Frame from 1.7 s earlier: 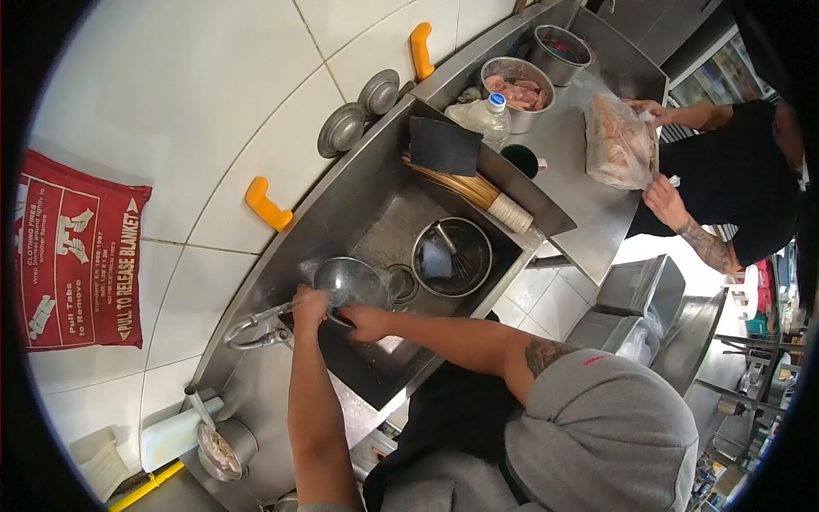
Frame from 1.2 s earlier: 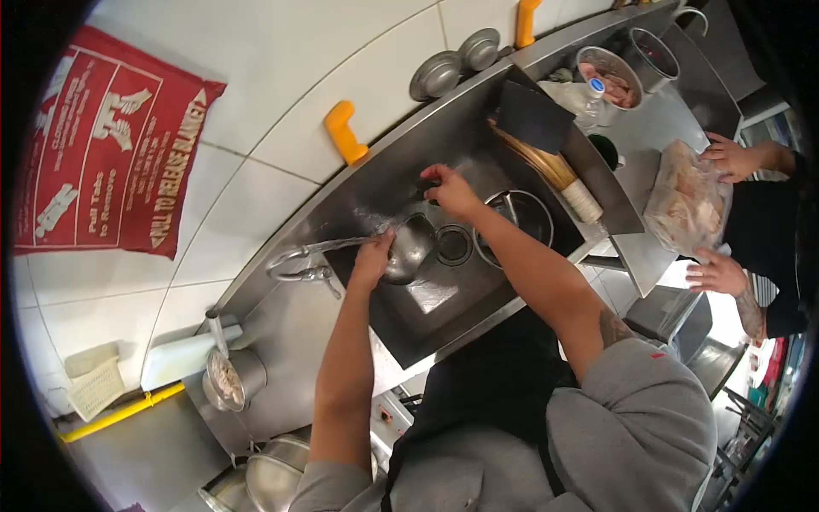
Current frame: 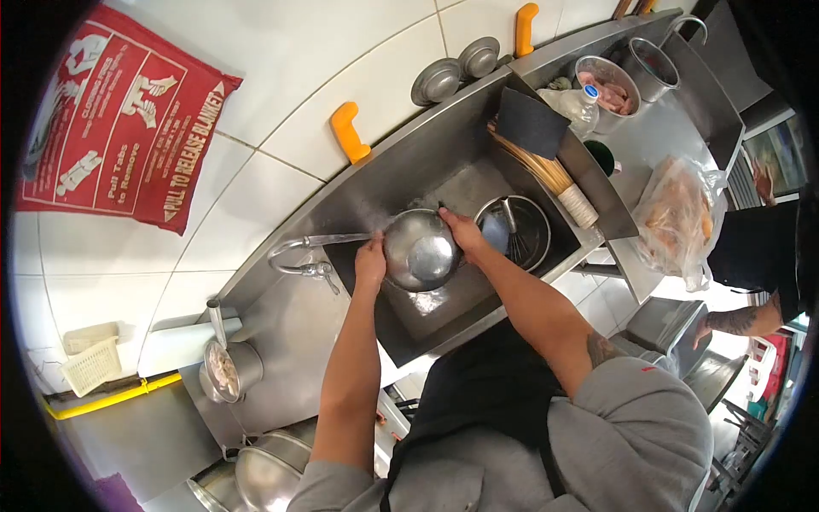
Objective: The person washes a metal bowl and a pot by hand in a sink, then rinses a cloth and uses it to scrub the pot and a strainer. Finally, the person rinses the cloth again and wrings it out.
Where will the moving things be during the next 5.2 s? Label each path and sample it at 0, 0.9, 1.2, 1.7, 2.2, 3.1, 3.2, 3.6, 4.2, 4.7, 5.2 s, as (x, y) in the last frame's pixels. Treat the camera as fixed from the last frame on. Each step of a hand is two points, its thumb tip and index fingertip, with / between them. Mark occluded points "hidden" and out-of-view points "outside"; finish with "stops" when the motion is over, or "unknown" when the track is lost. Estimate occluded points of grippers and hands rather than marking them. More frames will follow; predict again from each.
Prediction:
steel mixing bowl: (420, 250) (465, 256) (507, 241) (435, 268) (445, 271) (441, 271) (491, 287) (596, 383) (625, 490) (666, 475) hidden
green scouring pad: hidden (545, 225) (552, 232) (511, 231) hidden hidden hidden hidden hidden hidden (517, 250)
left hand: (382, 232)/(379, 239) (432, 253)/(425, 229) (482, 266)/(474, 247) (409, 298)/(400, 281) (425, 304)/(415, 292) (396, 320)/(424, 313) (408, 318)/(423, 318) (445, 333)/(433, 324) (471, 345)/(457, 339) (478, 383)/(459, 363) (249, 406)/(258, 396)
right hand: (441, 210)/(435, 222) (546, 218)/(549, 213) (554, 222)/(552, 215) (510, 239)/(522, 213) (481, 256)/(472, 239) (485, 275)/(478, 262) (532, 297)/(526, 278) (601, 405)/(605, 398) (610, 501)/(607, 498) (656, 472)/(656, 463) (633, 408)/(636, 402)

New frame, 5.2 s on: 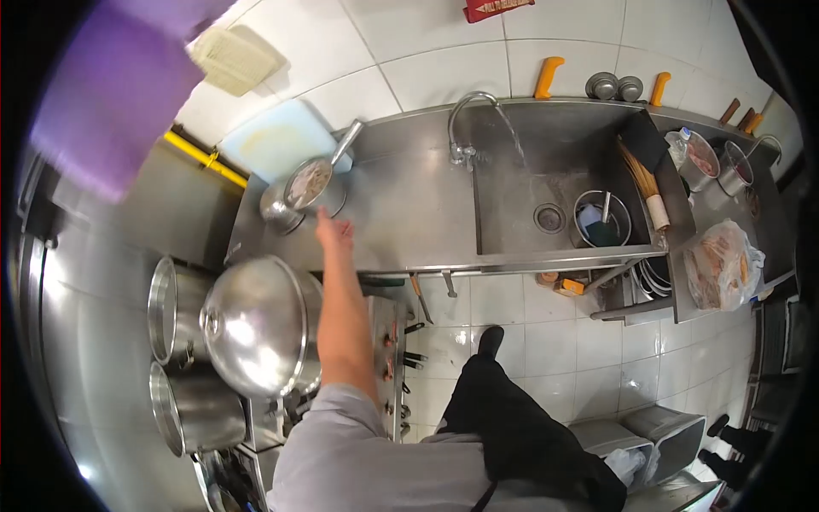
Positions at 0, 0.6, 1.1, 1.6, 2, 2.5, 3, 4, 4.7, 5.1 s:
long-handled steel saucepan: (316, 187) (324, 197) (480, 180) (524, 174) (541, 161) stops
pale pinkish-white cloth: (307, 180) (317, 190) (476, 172) (520, 172) (525, 176) (537, 134) (527, 162) (530, 176) stops
brownish cloth: hidden (323, 206) (487, 207) (530, 192) hidden hidden hidden hidden hidden hidden
left hand: (320, 208)/(329, 214) (320, 218)/(326, 217) (468, 213)/(473, 215) (526, 199)/(524, 196) (527, 174)/(517, 173) (534, 152)/(531, 145) (527, 173)/(523, 172) (524, 195)/(523, 189) (519, 168)/(515, 164) (521, 172)/(523, 174)
right hand: (627, 448)/(629, 448) (597, 269)/(596, 269) (577, 129)/(562, 135) (569, 159)/(569, 158) (521, 205)/(520, 194) (536, 121)/(537, 117) (533, 173)/(537, 167) (533, 193)/(535, 193) (539, 165)/(545, 167) (534, 164)/(537, 163)

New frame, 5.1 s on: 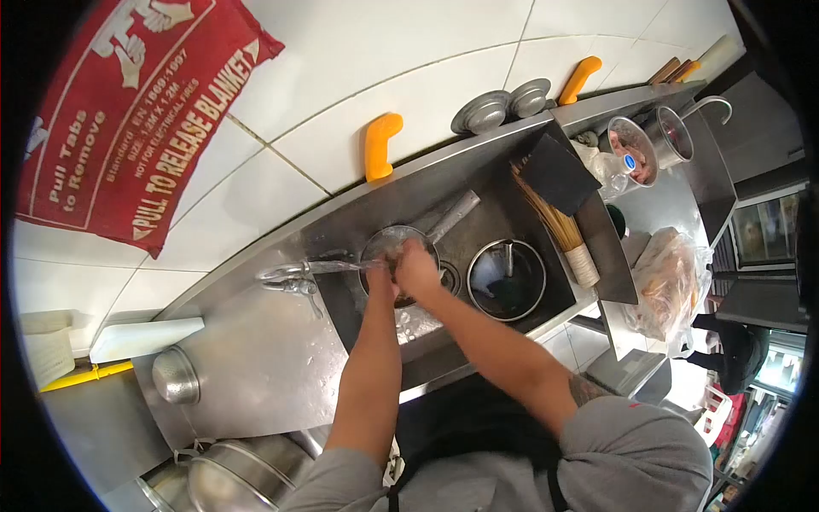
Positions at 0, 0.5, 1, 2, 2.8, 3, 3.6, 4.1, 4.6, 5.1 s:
pale pinkish-white cloth: (394, 257) (398, 244) (394, 251) (400, 253) (407, 247) (417, 243) (374, 234) (356, 213) (393, 227) (375, 270)
left hand: (385, 252)/(389, 249) (392, 264)/(390, 259) (375, 252)/(381, 250) (389, 249)/(383, 236) (396, 246)/(389, 245) (402, 253)/(389, 245) (380, 262)/(360, 212) (385, 246)/(372, 227) (382, 258)/(375, 234) (382, 290)/(368, 263)
right hand: (399, 258)/(403, 249) (404, 261)/(407, 255) (393, 272)/(402, 265) (423, 248)/(432, 235) (415, 255)/(422, 248) (425, 264)/(428, 258) (368, 257)/(372, 237) (330, 221)/(344, 241) (398, 216)/(390, 221) (382, 244)/(363, 246)

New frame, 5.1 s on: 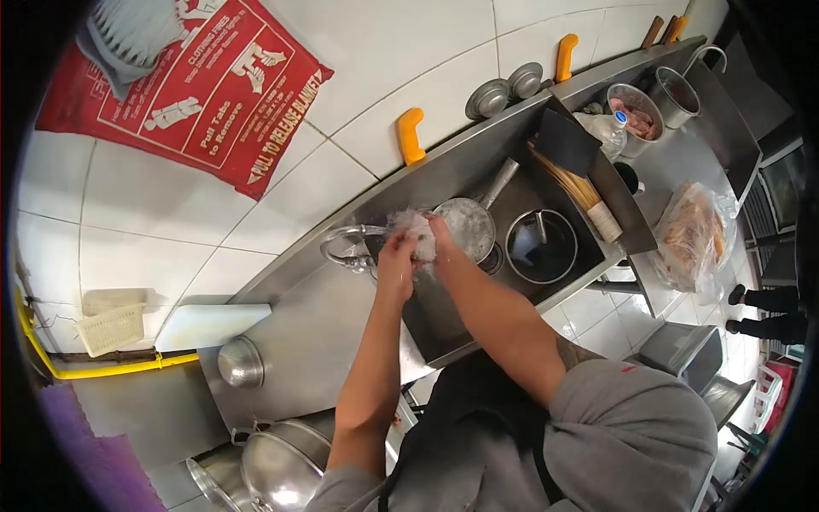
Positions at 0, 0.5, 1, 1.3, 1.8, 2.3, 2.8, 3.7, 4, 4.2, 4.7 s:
pale pinkish-white cloth: (420, 237) (417, 228) (412, 231) (403, 224) (416, 236) (446, 254) (477, 255) (718, 440) hidden hidden hidden
brownish cloth: hidden hidden hidden hidden hidden hidden hidden (459, 245) (459, 245) (457, 239) (452, 222)
left hand: (426, 248)/(413, 229) (403, 214)/(399, 214) (417, 237)/(407, 225) (411, 226)/(398, 205) (405, 226)/(402, 224) (416, 227)/(427, 229) (396, 229)/(397, 226) (404, 198)/(405, 202) (445, 232)/(443, 216) (457, 252)/(451, 236) (450, 221)/(455, 216)
right hand: (425, 217)/(410, 220) (432, 205)/(430, 205) (413, 224)/(408, 223) (396, 225)/(385, 229) (424, 217)/(424, 209) (488, 212)/(487, 220) (485, 236)/(471, 239) (710, 446)/(717, 447) (615, 437)/(615, 434) (605, 423)/(607, 421) (484, 247)/(487, 207)

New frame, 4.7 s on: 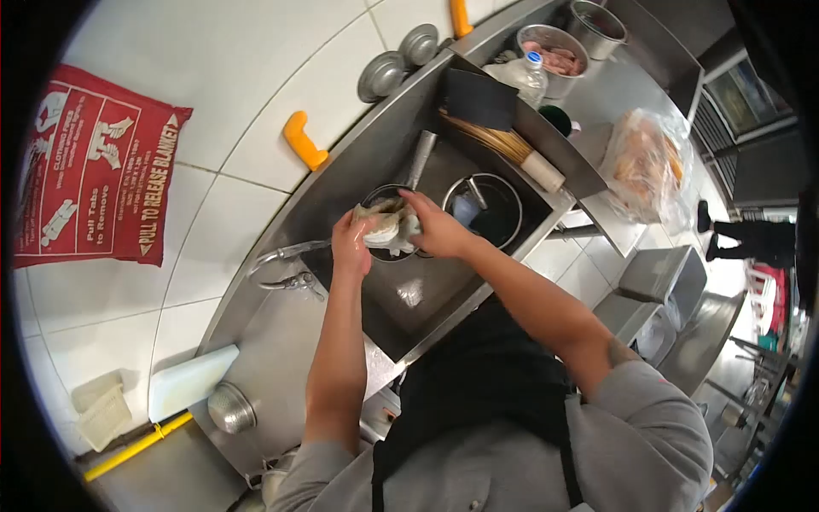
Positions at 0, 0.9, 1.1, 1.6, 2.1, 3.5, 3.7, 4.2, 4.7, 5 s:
brownish cloth: (380, 214) (368, 221) (331, 224) (389, 226) (379, 233) (395, 216) (358, 228) (368, 251) (363, 238) (370, 247)
white cloth: (389, 233) (401, 211) stops
left hand: (368, 217)/(373, 210) (363, 204)/(370, 208) (342, 220)/(360, 210) (385, 225)/(381, 220) (352, 220)/(355, 214) (395, 224)/(376, 202) (349, 235)/(342, 224) (334, 227)/(348, 226) (338, 222)/(349, 217) (333, 275)/(341, 272)
right hand: (413, 234)/(405, 192) (348, 200)/(353, 213) (315, 222)/(325, 209) (398, 220)/(401, 214) (379, 224)/(386, 217) (388, 219)/(388, 212) (356, 227)/(361, 216) (348, 234)/(357, 228) (354, 222)/(361, 221) (357, 223)/(366, 226)

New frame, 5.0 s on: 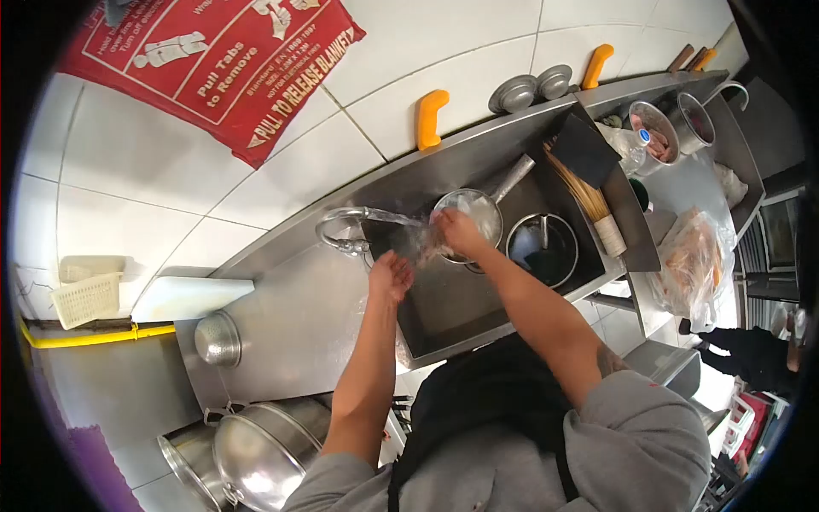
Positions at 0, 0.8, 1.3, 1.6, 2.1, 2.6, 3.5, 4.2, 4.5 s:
brownish cloth: (429, 242) (411, 229) (408, 222) (415, 225) (422, 222) (419, 227) (403, 215) (417, 206) (417, 221)
left hand: (391, 254)/(398, 254) (394, 204)/(405, 202) (387, 210)/(400, 209) (396, 199)/(410, 199) (425, 199)/(437, 204) (385, 196)/(407, 195) (386, 205)/(402, 198) (396, 199)/(408, 192) (396, 188)/(407, 189)
right hand: (437, 215)/(441, 221) (409, 215)/(407, 214) (408, 221)/(409, 224) (413, 215)/(421, 213) (424, 214)/(430, 215) (420, 217)/(420, 212) (396, 223)/(397, 219) (418, 183)/(421, 178) (421, 213)/(431, 203)

